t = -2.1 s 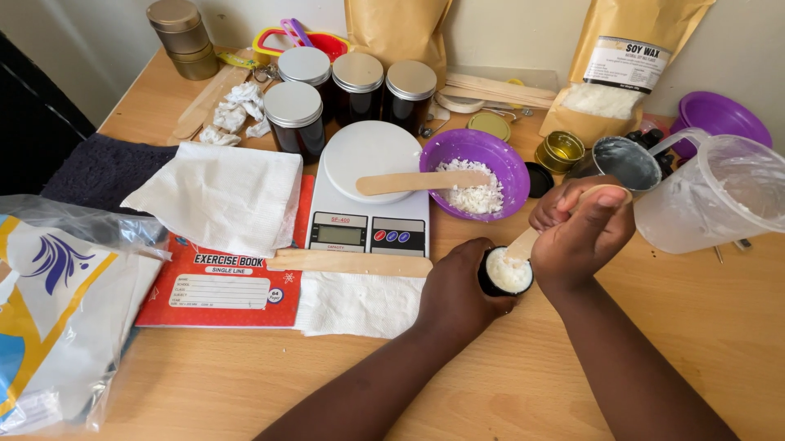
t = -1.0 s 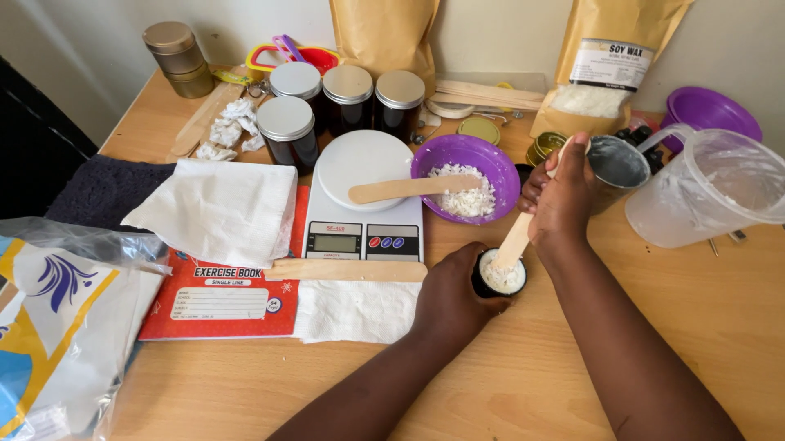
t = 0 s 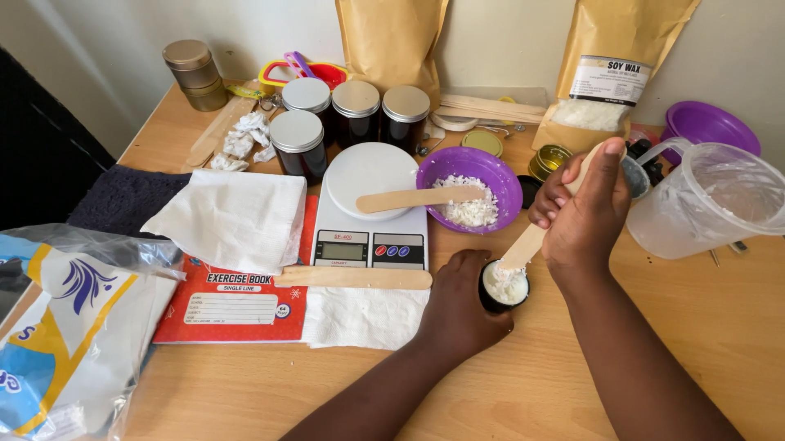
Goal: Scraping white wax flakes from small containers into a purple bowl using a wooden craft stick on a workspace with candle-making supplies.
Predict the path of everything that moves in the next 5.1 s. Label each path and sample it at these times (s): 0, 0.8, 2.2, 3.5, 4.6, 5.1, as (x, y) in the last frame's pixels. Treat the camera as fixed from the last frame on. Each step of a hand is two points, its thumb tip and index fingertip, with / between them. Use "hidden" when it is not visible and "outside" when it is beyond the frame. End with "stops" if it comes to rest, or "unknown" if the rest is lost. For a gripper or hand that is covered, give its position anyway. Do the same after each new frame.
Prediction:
small black tin of white wax: (504, 285) (502, 283) (500, 283) (501, 283) (475, 147) (477, 157)
wooden craft stick: (556, 208) (571, 217) (552, 243) (519, 212) (582, 163) (569, 176)
left hand: (513, 314)/(490, 258) (511, 312)/(493, 267) (507, 312)/(492, 281) (512, 311)/(495, 268) (457, 171)/(475, 113) (452, 174)/(485, 123)
right hand: (623, 139)/(568, 178) (650, 168)/(587, 201) (618, 230)/(560, 242) (557, 140)/(526, 177) (595, 148)/(575, 158) (573, 154)/(553, 174)

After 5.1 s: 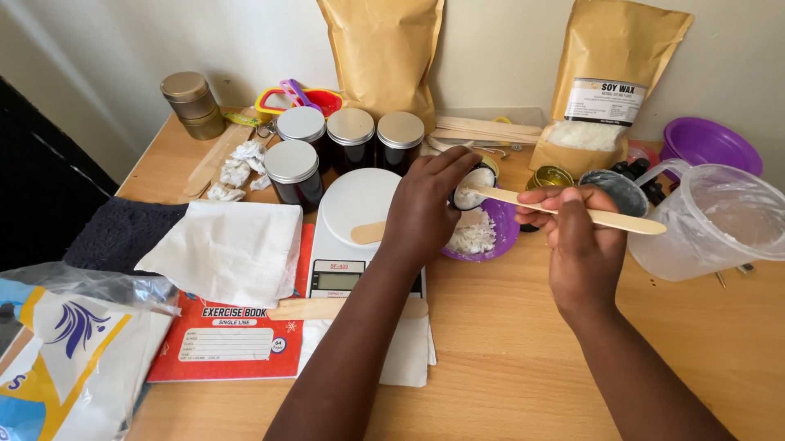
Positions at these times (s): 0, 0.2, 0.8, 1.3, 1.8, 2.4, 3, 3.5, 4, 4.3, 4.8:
small black tin of white wax: (472, 187) (476, 188) (477, 190) (482, 188) (481, 188) (466, 180) (476, 199) (470, 190) (518, 348) (512, 358) (512, 358)
wooden craft stick: (564, 209) (567, 212) (566, 215) (544, 222) (531, 224) (582, 195) (582, 200) (582, 197) (535, 206) (539, 217) (474, 276)
wooden craft stick: (372, 233) (372, 233) (372, 233) (372, 233) (372, 233) (372, 233) (372, 233) (372, 233) (372, 233) (372, 233) (416, 228)
left hand: (447, 204)/(479, 155) (448, 193)/(483, 159) (444, 196)/(480, 168) (452, 197)/(484, 169) (448, 198)/(483, 168) (444, 188)/(459, 143) (433, 203)/(477, 163) (444, 198)/(454, 158) (509, 367)/(503, 312) (408, 228)/(405, 245) (370, 226)/(393, 235)
right hand: (568, 188)/(548, 207) (568, 191)/(550, 210) (561, 194)/(551, 216) (535, 207)/(531, 223) (522, 215)/(519, 226) (583, 171)/(571, 193) (578, 183)/(565, 194) (577, 176)/(567, 191) (531, 193)/(523, 196) (533, 214)/(530, 211) (474, 301)/(461, 290)

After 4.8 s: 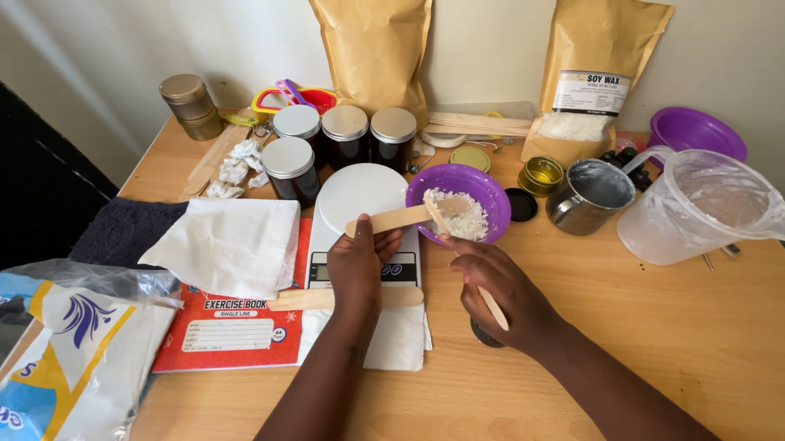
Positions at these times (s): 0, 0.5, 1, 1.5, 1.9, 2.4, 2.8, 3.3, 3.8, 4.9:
wooden craft stick: (464, 260) (483, 245) (469, 250) (521, 212) (515, 224) (525, 226) (541, 217) (533, 222) (499, 224) (481, 226)
wooden craft stick: (407, 216) (398, 213) (406, 214) (423, 217) (423, 222) (413, 221) (413, 220) (412, 220) (419, 224) (418, 223)
left hand: (364, 217)/(386, 226) (356, 220)/(376, 223) (362, 218)/(379, 222) (391, 219)/(400, 225) (394, 223)/(403, 225) (378, 227)/(387, 227) (378, 226)/(386, 228) (376, 226)/(386, 229) (381, 226)/(391, 231) (377, 226)/(385, 231)
right hand: (465, 284)/(451, 273) (485, 269)/(458, 253) (473, 277)/(446, 259) (531, 215)/(527, 209) (515, 226)/(509, 226) (523, 226)/(515, 226) (566, 208)/(535, 207) (556, 216)/(546, 208) (509, 229)/(499, 224) (487, 248)/(474, 239)

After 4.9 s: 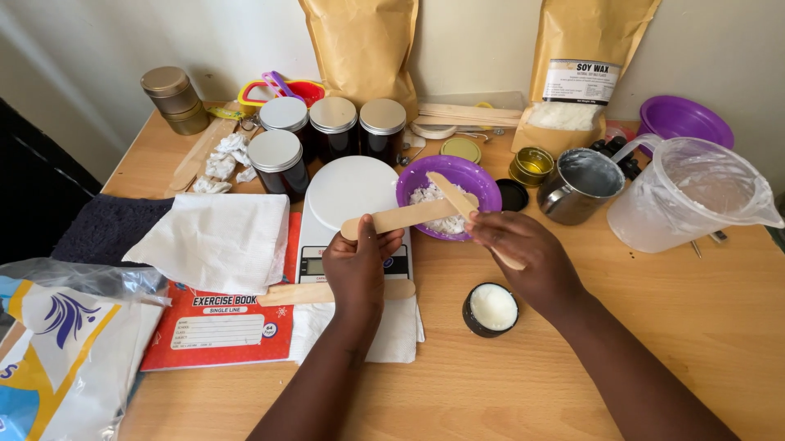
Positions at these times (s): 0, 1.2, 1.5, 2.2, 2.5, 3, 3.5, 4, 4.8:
wooden craft stick: (473, 218) (539, 188) (534, 201) (521, 195) (526, 195) (511, 203) (524, 213) (494, 227) (525, 203)
wooden craft stick: (410, 216) (432, 223) (437, 227) (446, 231) (429, 231) (410, 217) (385, 201) (390, 203) (405, 207)
left hand: (369, 220)/(377, 225) (422, 251)/(436, 233) (429, 259)/(440, 240) (438, 268)/(449, 247) (427, 243)/(429, 229) (389, 228)/(398, 225) (355, 216)/(363, 207) (360, 215)/(366, 208) (377, 218)/(382, 209)
right hand: (480, 240)/(467, 231) (586, 184)/(573, 187) (571, 193)/(563, 194) (548, 194)/(546, 195) (559, 200)/(555, 197) (535, 206)/(531, 205) (538, 214)/(544, 213) (504, 236)/(513, 234) (538, 203)/(535, 201)

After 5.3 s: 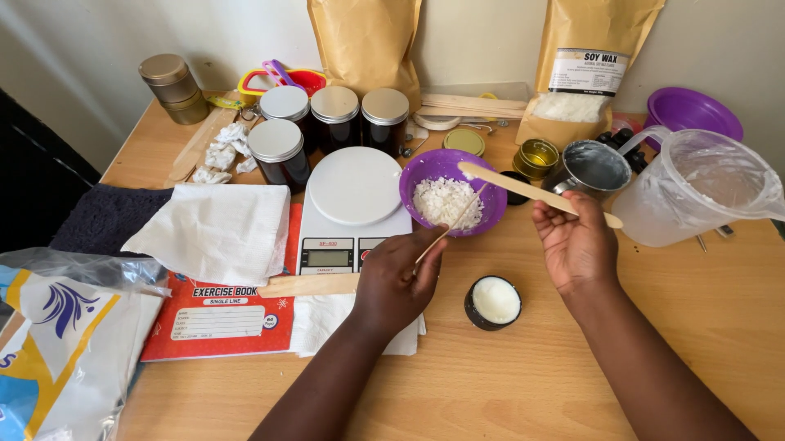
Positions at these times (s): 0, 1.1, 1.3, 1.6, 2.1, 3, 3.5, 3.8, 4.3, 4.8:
wooden craft stick: (538, 195) (549, 191) (545, 194) (520, 202) (521, 195) (534, 212) (532, 212) (532, 212) (547, 203) (545, 205)
wooden craft stick: (450, 225) (403, 198) (412, 206) (413, 203) (429, 156) stops
purple bowl of wax flakes: (453, 194) (453, 194) (453, 194) (453, 194) (465, 183) (478, 206) (476, 210) (478, 215) (495, 211) (494, 213)
left hand: (444, 244)/(448, 231) (363, 199)/(379, 197) (376, 201)/(387, 205) (373, 199)/(361, 211) (385, 166)/(380, 157) (422, 186)/(419, 168) (476, 190)/(483, 176) (417, 149)/(433, 143) (425, 180)/(430, 183) (427, 193)/(432, 199)
right hand: (574, 196)/(567, 195) (586, 189)/(579, 187) (581, 190)/(575, 190) (543, 198)/(544, 191) (504, 208)/(515, 189) (524, 231)/(517, 209) (522, 230)/(514, 213) (526, 231)/(521, 221) (545, 219)/(542, 212) (541, 223)/(540, 216)

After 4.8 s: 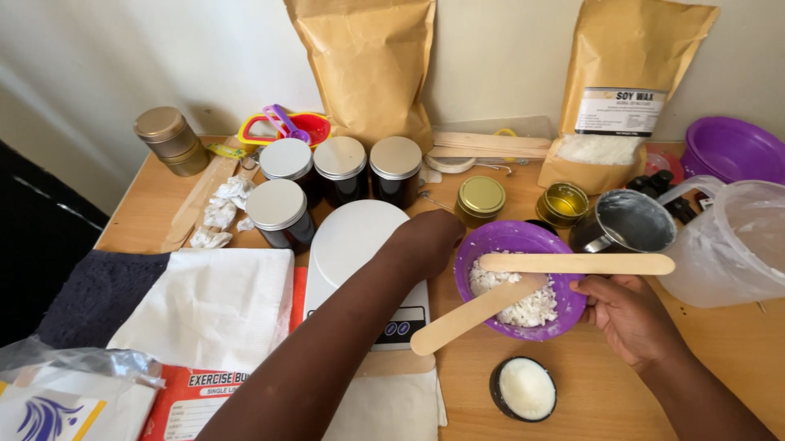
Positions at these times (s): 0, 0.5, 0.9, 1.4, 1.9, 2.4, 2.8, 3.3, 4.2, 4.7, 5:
wooden craft stick: (577, 263) (552, 258) (585, 260) (568, 277) (565, 299) (637, 252) (618, 262) (603, 258) (641, 327) (606, 357) (587, 384)
wooden craft stick: (478, 312) (478, 312) (474, 288) (447, 316) (451, 305) (433, 257) stops
purple bowl of wax flakes: (521, 281) (491, 270) (491, 270) (491, 270) (491, 270) (491, 270) (490, 268) (486, 258) (485, 276) stops
left hand: (444, 248)/(449, 255) (468, 240)/(484, 236) (448, 316)/(436, 273) (385, 314)/(401, 318) (423, 312)/(429, 296) (481, 336)/(488, 313) (478, 321)/(478, 336) (465, 302)/(465, 267) (532, 421)/(512, 357) stops
right hand: (573, 284)/(571, 274) (569, 267)/(546, 280) (633, 273)/(611, 251) (603, 295)/(585, 268) (594, 314)/(573, 300) (710, 254)/(677, 234) (688, 259)/(653, 246) (657, 279)/(630, 261) (724, 271)/(673, 241) (714, 318)/(647, 330) (690, 383)/(625, 377)

